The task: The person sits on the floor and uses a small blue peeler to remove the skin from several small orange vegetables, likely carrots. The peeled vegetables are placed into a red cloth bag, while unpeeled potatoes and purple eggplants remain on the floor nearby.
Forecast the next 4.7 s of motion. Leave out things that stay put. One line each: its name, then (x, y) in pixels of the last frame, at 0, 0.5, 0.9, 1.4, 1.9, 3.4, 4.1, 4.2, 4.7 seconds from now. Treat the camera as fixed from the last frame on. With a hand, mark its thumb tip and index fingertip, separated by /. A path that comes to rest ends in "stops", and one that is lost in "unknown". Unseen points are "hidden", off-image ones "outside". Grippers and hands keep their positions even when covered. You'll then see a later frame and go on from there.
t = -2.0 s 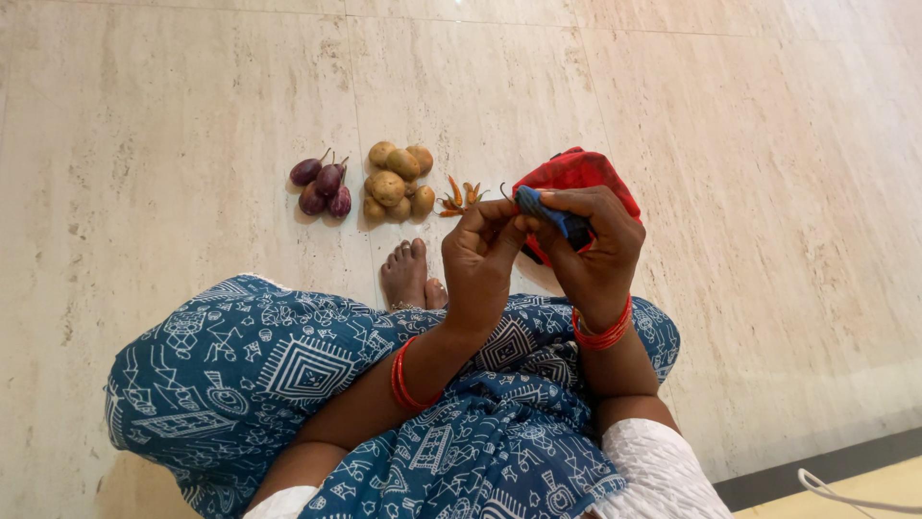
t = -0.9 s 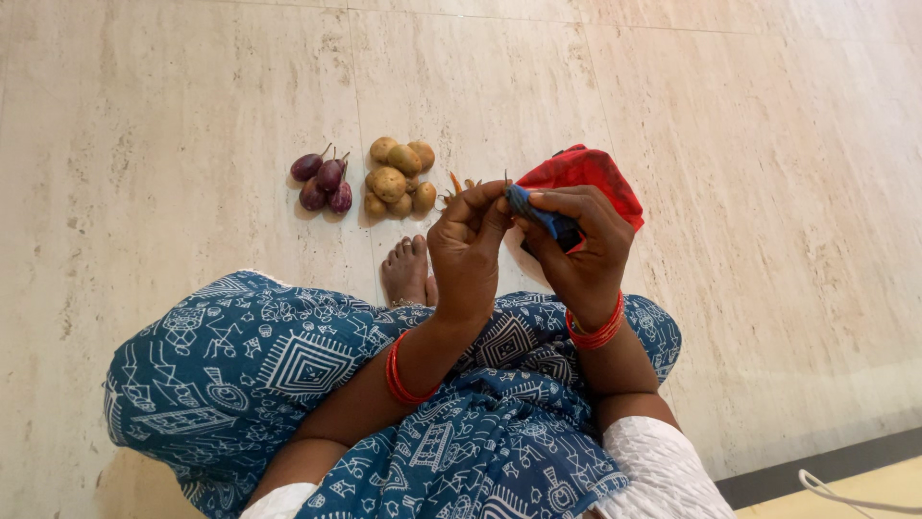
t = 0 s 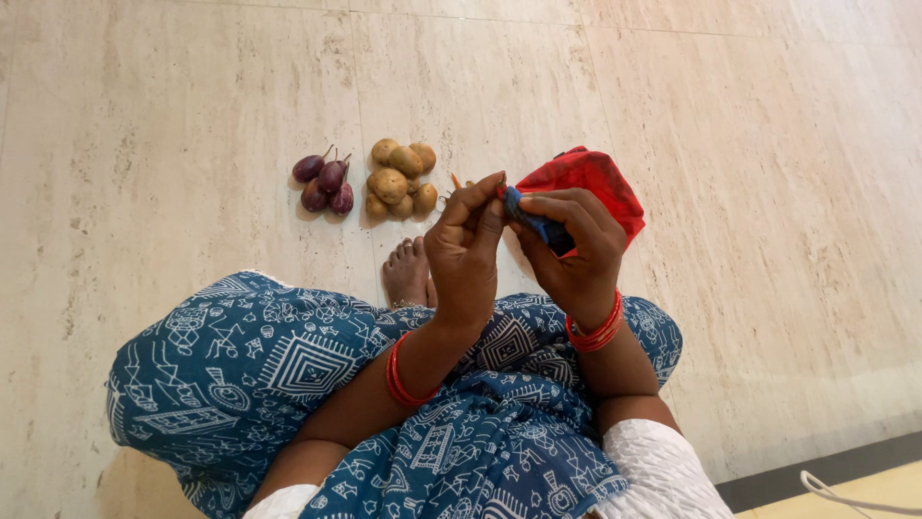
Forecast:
blue cloth: (539, 219) (546, 215) (549, 214) (512, 200) (490, 203) hidden (557, 226) (555, 225) (553, 201)
red chili pepper: (503, 192) (509, 195) (509, 198) (496, 193) (476, 201) (470, 202) hidden hidden hidden
left hand: (501, 206)/(500, 180) (512, 209)/(510, 186) (510, 210)/(504, 187) (601, 317)/(603, 297) (591, 309)/(591, 287) (530, 227)/(536, 216) (520, 211)/(517, 192) (519, 211)/(520, 198) (531, 213)/(535, 211)
right hand: (513, 219)/(526, 200) (520, 215)/(533, 194) (523, 213)/(534, 189) (500, 197)/(497, 188) (472, 196)/(476, 179) (570, 203)/(575, 200) (529, 225)/(536, 209) (529, 225)/(536, 209) (547, 202)/(557, 162)

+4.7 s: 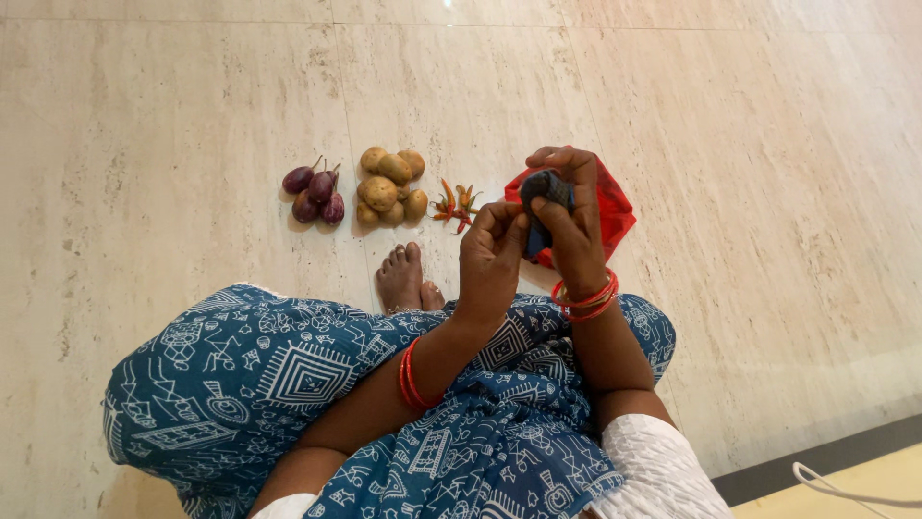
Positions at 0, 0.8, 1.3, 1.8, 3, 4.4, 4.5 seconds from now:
blue cloth: (545, 202) (508, 202) (527, 226) (531, 216) (532, 221) stops
orange chili pepper: (521, 211) (487, 198) (484, 193) (503, 205) (491, 202) (503, 207) (506, 207)
left hand: (524, 215)/(528, 213) (489, 204)/(490, 194) (487, 201)/(491, 195) (509, 210)/(513, 204) (500, 212)/(501, 186) (506, 217)/(508, 188) (512, 221)/(513, 192)
right hand: (539, 203)/(547, 164) (506, 215)/(499, 172) (518, 235)/(509, 200) (519, 218)/(521, 191) (530, 226)/(521, 198) stops

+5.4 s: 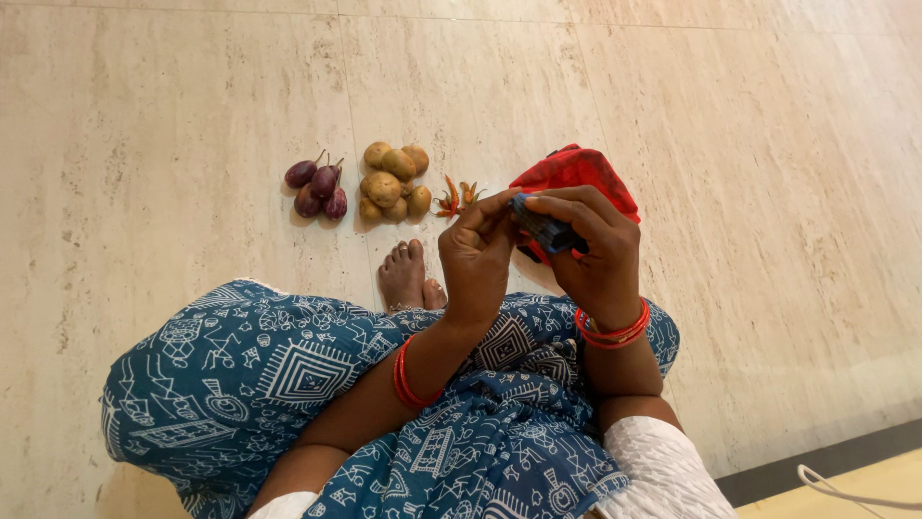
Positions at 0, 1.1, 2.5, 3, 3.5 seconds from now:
left hand: (516, 215)/(517, 190) (528, 223)/(524, 209) (504, 212)/(503, 198) (517, 217)/(515, 202) (517, 217)/(518, 202)

